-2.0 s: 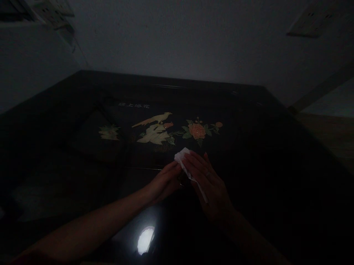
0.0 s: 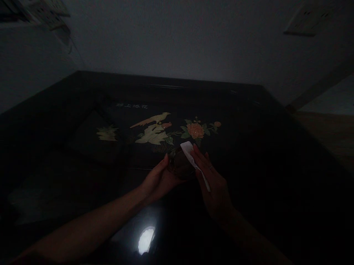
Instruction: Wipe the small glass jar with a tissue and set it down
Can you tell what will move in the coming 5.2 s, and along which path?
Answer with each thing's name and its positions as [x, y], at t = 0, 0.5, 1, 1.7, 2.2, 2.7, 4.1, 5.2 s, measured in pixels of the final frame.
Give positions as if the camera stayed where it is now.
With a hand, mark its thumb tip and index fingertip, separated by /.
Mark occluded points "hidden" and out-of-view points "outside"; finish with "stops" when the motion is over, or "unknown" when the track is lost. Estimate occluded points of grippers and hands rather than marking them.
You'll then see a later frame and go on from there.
small glass jar: [181, 163] [179, 153] [183, 164] [182, 154] [182, 164] [181, 153] [181, 167] [222, 145]
white tissue: [192, 158] [184, 160] [185, 158] [181, 163] [183, 158] [181, 162] [182, 158] [237, 168]
left hand: [171, 153]/[186, 149] [168, 145]/[184, 145] [181, 159]/[184, 148] [177, 151]/[179, 143] [181, 156]/[185, 148] [168, 145]/[184, 148] [177, 154]/[188, 156] [223, 156]/[211, 131]
right hand: [198, 171]/[192, 150] [190, 179]/[185, 160] [191, 174]/[187, 153] [188, 181]/[179, 160] [189, 178]/[181, 157] [188, 179]/[179, 163] [190, 179]/[179, 161] [245, 161]/[234, 166]

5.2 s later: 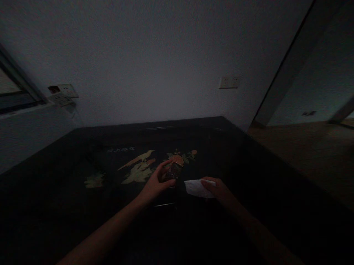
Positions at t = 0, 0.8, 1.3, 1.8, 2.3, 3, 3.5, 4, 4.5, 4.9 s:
small glass jar: [173, 172] [198, 160] [197, 162] stops
white tissue: [199, 188] [197, 192] [200, 187] [204, 183] [204, 191] [204, 187] [198, 194] [200, 197] [202, 196] [206, 193]
left hand: [177, 180]/[173, 162] [204, 166]/[199, 150] [202, 168]/[197, 151] [200, 172]/[197, 151] [206, 206]/[204, 194] [199, 187]/[196, 190] [199, 187]/[194, 191] [194, 181]/[192, 185] [189, 182]/[190, 178] [201, 204]/[203, 192]
right hand: [200, 181]/[199, 187] [199, 183]/[196, 189] [202, 179]/[199, 181] [206, 175]/[202, 174] [202, 181]/[198, 180] [204, 188]/[201, 176] [204, 192]/[200, 176] [205, 187]/[203, 178] [211, 193]/[206, 182] [215, 192]/[212, 181]

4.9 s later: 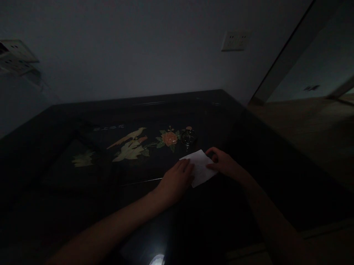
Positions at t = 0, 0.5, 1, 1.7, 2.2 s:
left hand: [192, 178]/[195, 167] [191, 177]/[194, 166] [193, 178]/[194, 165] [197, 180]/[193, 158] [197, 179]/[193, 158]
right hand: [207, 167]/[205, 157] [204, 170]/[205, 169] [210, 158]/[209, 158] [193, 171]/[193, 156] [195, 170]/[195, 155]

